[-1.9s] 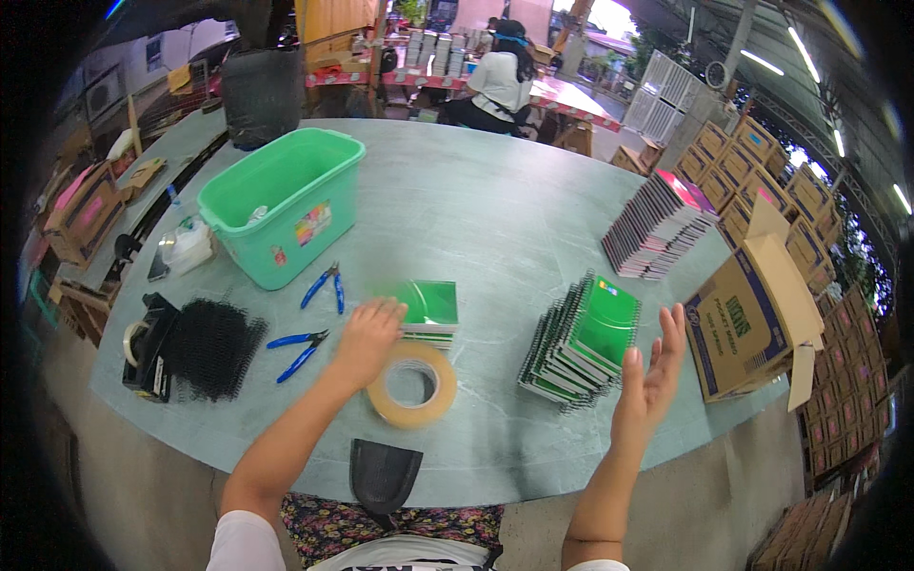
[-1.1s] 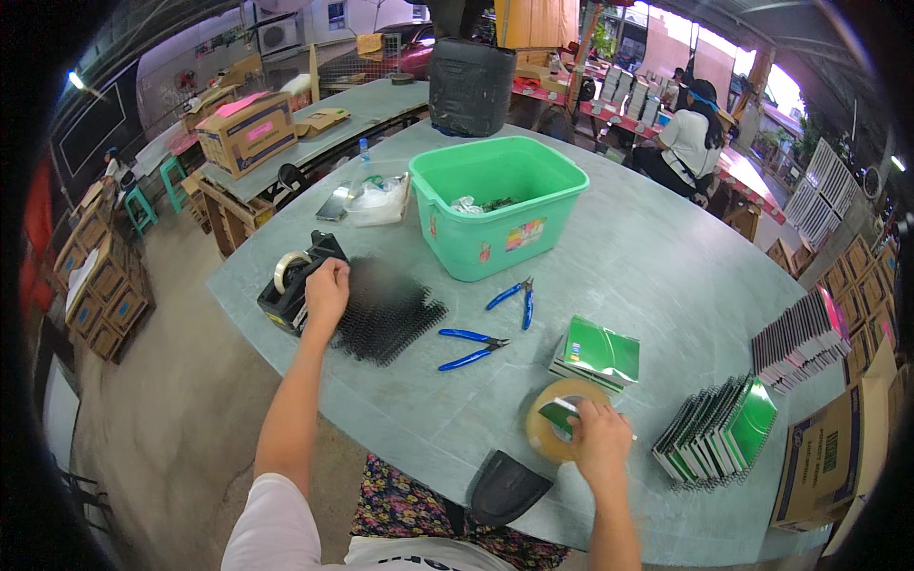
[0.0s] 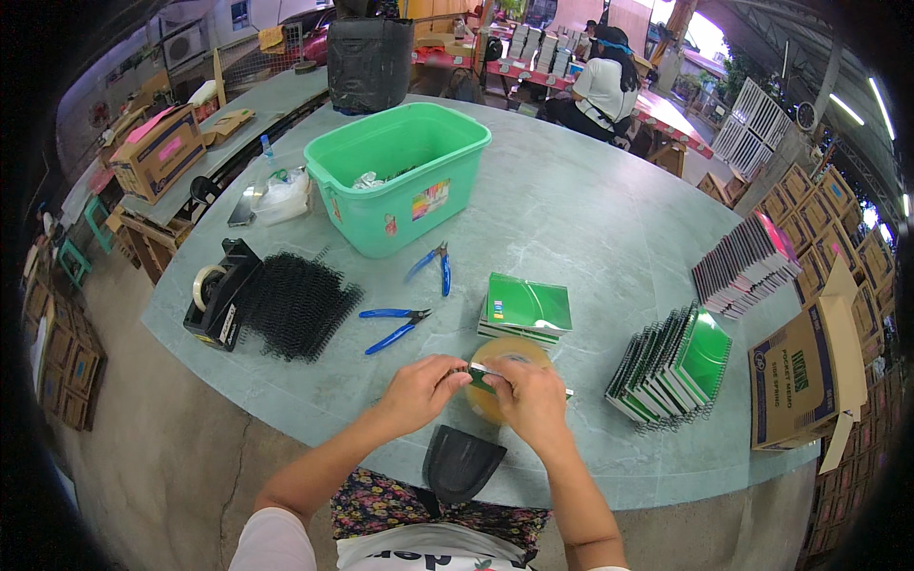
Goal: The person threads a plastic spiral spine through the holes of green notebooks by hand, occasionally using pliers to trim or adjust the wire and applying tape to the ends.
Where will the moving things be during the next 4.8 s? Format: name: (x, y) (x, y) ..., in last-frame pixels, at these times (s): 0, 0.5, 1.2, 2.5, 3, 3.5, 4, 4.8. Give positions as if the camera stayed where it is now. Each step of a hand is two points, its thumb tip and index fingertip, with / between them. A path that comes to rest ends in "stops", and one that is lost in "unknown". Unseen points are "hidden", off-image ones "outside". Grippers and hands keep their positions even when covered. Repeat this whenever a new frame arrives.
green notebook: (500, 381) (513, 389) (497, 380) (531, 393) (529, 394) (524, 388) (504, 379) (507, 382)
black rubber pad: (461, 463) (461, 463) (466, 468) (506, 374) (526, 391) (451, 448) stops
black spiral coil: (436, 371) (415, 375) (438, 348) (477, 374) (476, 371) (508, 373) (495, 368) (494, 369)
left hand: (464, 381)/(462, 366) (468, 383)/(462, 364) (461, 455)/(457, 433) (493, 388)/(517, 362) (519, 402)/(538, 380) (511, 419)/(518, 394) (548, 406)/(553, 389) (546, 407)/(554, 397)
right hand: (490, 379)/(490, 367) (476, 379)/(479, 369) (508, 378)/(517, 361) (524, 398)/(522, 381) (522, 402)/(517, 383) (537, 393)/(535, 380) (530, 398)/(524, 401) (527, 400)/(524, 398)

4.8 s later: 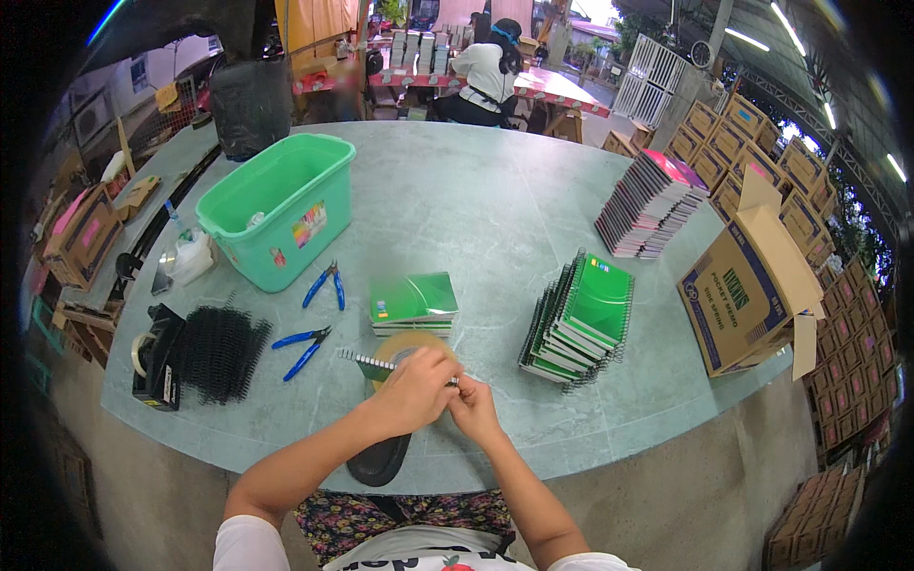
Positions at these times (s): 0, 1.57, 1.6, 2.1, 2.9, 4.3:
green notebook: (404, 375) (604, 297) stops
green notebook: (413, 297) (451, 362) (434, 360) (412, 375) stops
black spiral coil: hidden hidden hidden (256, 353) (290, 381) (325, 378)
left hand: (449, 390)/(452, 379) (297, 349)/(293, 344) (279, 347)/(274, 344) (272, 353)/(259, 351) (311, 380)/(310, 342) (350, 374)/(346, 369)
right hand: (441, 389)/(437, 388) (441, 367)/(442, 353) (434, 370)/(433, 353) (397, 373)/(394, 355) (387, 376)/(391, 357) (372, 373)/(373, 363)

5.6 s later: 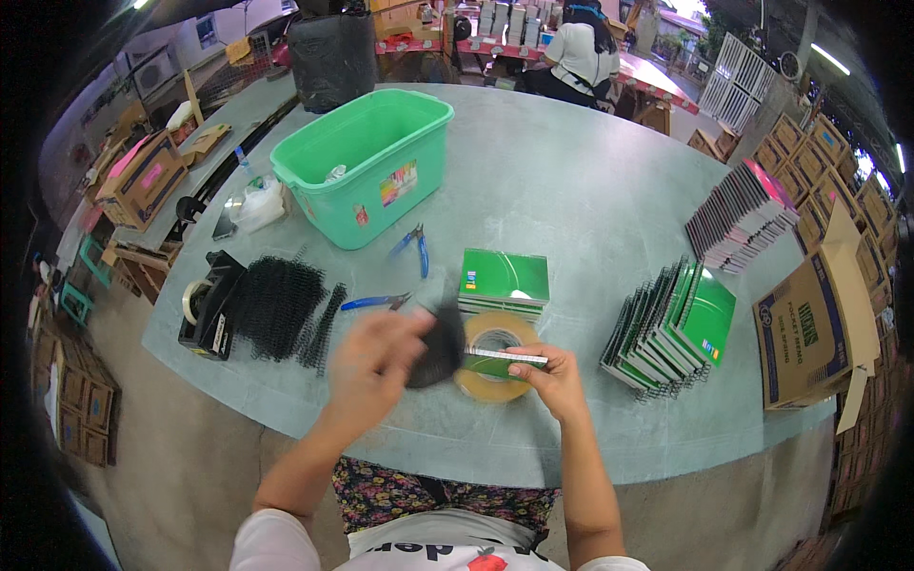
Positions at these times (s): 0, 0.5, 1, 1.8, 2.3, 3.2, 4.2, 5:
green notebook: (500, 364) (496, 366) (477, 362) (471, 359) (495, 368) (480, 368) stops
black rubber pad: (433, 347) (435, 333) (432, 420) (436, 432) (455, 371) (457, 443) stops
black spiral coil: hidden hidden (426, 347) (434, 338) (463, 350) stops
left hand: (431, 361)/(444, 332) (423, 333)/(410, 306) (428, 412)/(422, 390) (433, 417)/(434, 391) (445, 375)/(461, 349) (470, 416)/(467, 398) (495, 375)/(499, 360) (486, 377)/(485, 353)
right hand: (506, 370)/(504, 351) (506, 371)/(502, 353) (481, 360)/(487, 348) (481, 358)/(488, 346) (506, 377)/(506, 360) stops

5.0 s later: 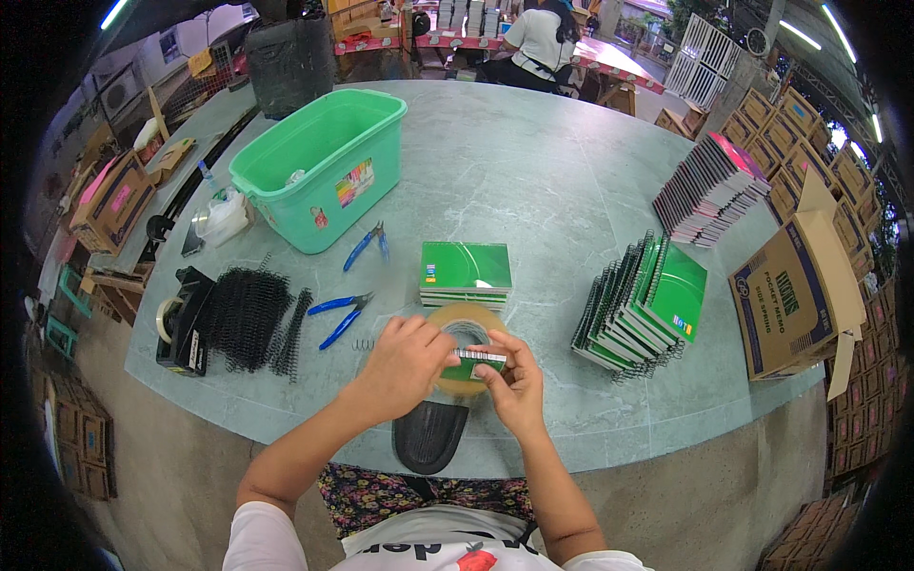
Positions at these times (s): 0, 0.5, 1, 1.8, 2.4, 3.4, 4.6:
green notebook: (454, 363) (456, 360) (454, 361) (460, 374) (516, 349) (668, 275) (668, 275)
green notebook: (466, 266) (466, 266) (466, 266) (466, 266) (466, 266) (466, 266) (448, 344)
black spiral coil: (428, 351) (436, 347) (440, 352) (427, 364) (505, 374) hidden hidden
left hand: (455, 370)/(452, 346) (465, 367)/(462, 349) (476, 371)/(478, 349) (490, 387)/(492, 373) (469, 405)/(471, 386) (464, 300)/(461, 268) (302, 339)/(294, 335)
right hand: (476, 365)/(476, 351) (483, 367)/(481, 351) (486, 370)/(487, 357) (483, 380)/(484, 367) (526, 362)/(531, 342) (700, 305)/(720, 280) (440, 354)/(440, 334)

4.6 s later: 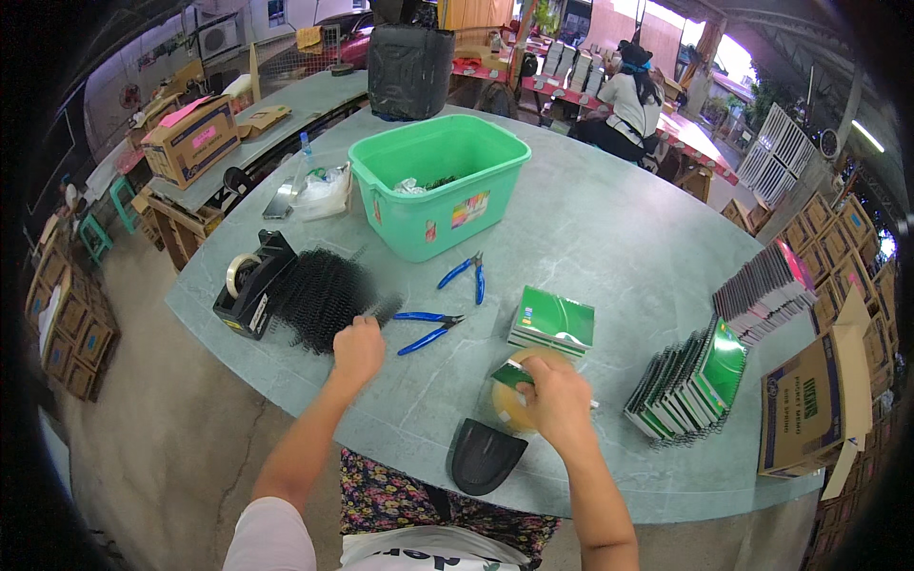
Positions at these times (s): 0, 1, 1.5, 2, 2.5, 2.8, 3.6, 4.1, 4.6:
green notebook: (531, 381) (544, 394) (542, 388) (544, 385) (546, 380) (548, 386) (554, 394) (554, 399) (542, 387)
black rubber pad: (486, 457) (486, 457) (486, 457) (486, 457) (482, 350) (503, 356) (540, 369) (560, 394) (519, 461)
black spiral coil: (374, 320) (450, 386) (462, 374) (466, 359) (485, 348) (490, 359) (514, 374) (516, 380) (530, 369)
left hand: (377, 337)/(369, 331) (489, 385)/(487, 373) (478, 380)/(474, 366) (484, 373)/(480, 359) (486, 384)/(483, 350) (490, 377)/(511, 348) (522, 388)/(541, 364) (540, 389)/(551, 361) (541, 426)/(548, 410)
right hand: (520, 388)/(526, 370) (495, 381)/(520, 383) (509, 391)/(515, 371) (510, 373)/(515, 357) (556, 391)/(560, 377) (557, 395)/(559, 380) (547, 402)/(549, 386) (550, 407)/(546, 389) (561, 402)/(564, 386)

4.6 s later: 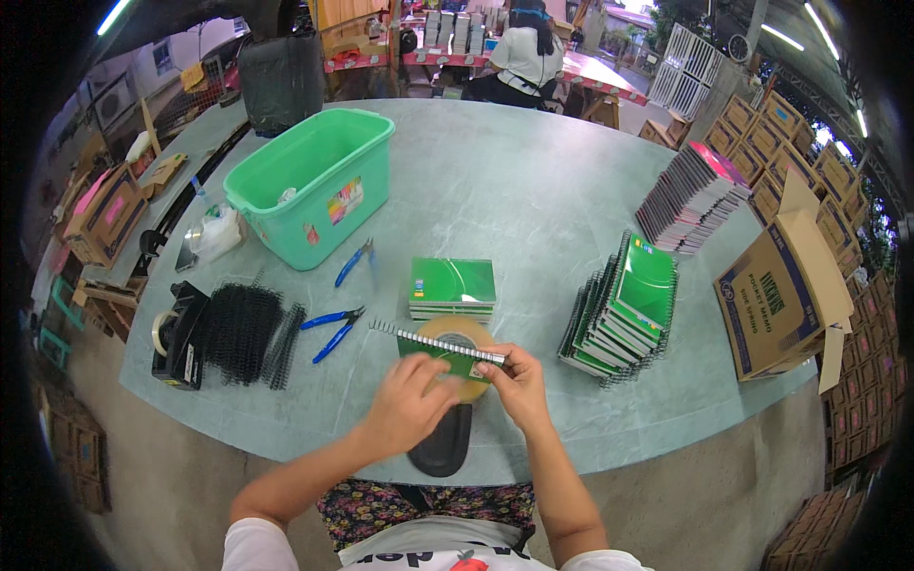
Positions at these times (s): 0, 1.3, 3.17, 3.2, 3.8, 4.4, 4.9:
green notebook: (450, 358) (449, 374) (440, 368) (432, 370) (649, 276) stops
green notebook: (453, 280) (453, 280) (453, 280) (453, 280) (453, 280) (458, 288) (441, 355)
black spiral coil: (436, 343) (421, 363) (432, 356) (424, 360) hidden hidden hidden
left hand: (459, 398)/(459, 381) (472, 379)/(474, 356) (491, 391)/(494, 375) (490, 393)/(492, 377) (447, 369)/(449, 359) (443, 329)/(443, 313) (311, 345)/(303, 339)
right hand: (479, 367)/(477, 350) (469, 381)/(473, 363) (487, 385)/(485, 373) (485, 387)/(482, 374) (614, 308)/(629, 293) (514, 355)/(519, 342) (452, 359)/(452, 343)

